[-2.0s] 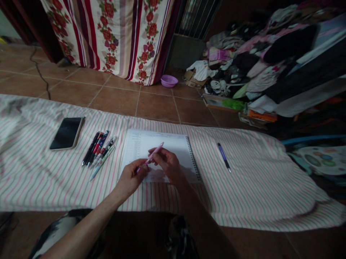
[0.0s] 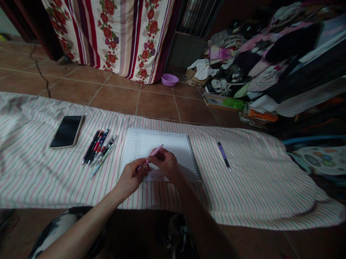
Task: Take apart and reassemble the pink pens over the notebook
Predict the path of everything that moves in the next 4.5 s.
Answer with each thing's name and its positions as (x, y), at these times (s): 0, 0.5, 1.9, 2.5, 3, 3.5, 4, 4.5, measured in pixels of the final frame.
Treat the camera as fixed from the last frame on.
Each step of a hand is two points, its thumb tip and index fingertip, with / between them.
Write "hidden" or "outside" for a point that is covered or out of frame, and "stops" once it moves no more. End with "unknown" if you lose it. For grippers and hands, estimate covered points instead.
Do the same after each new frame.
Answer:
right hand: (147, 158)/(151, 157) (147, 157)/(152, 157) (151, 154)/(150, 152) (154, 150)/(151, 149) (156, 149)/(153, 150) (155, 150)/(152, 150) (149, 157)/(150, 150) (151, 156)/(151, 151)

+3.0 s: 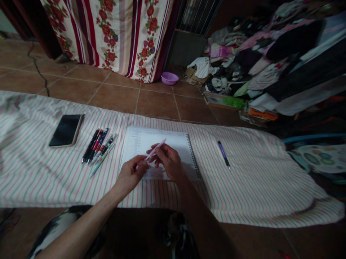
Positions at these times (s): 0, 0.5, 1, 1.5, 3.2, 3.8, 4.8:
pink pen body with clip: (142, 163) (142, 163) (142, 163) (142, 163) (135, 164) (127, 167) (127, 162)
pink pen front barrel: (159, 146) (158, 146) (158, 146) (159, 146) (169, 143) (162, 147) (132, 141)
left hand: (148, 162)/(149, 160) (147, 163)/(149, 161) (148, 162)/(150, 161) (148, 163)/(150, 161) (141, 165)/(143, 161) (132, 168)/(135, 163) (133, 164)/(133, 161)
right hand: (155, 147)/(153, 148) (155, 148)/(151, 149) (149, 155)/(149, 149) (150, 155)/(151, 150) (160, 149)/(161, 146) (155, 152)/(157, 147) (153, 152)/(154, 151)

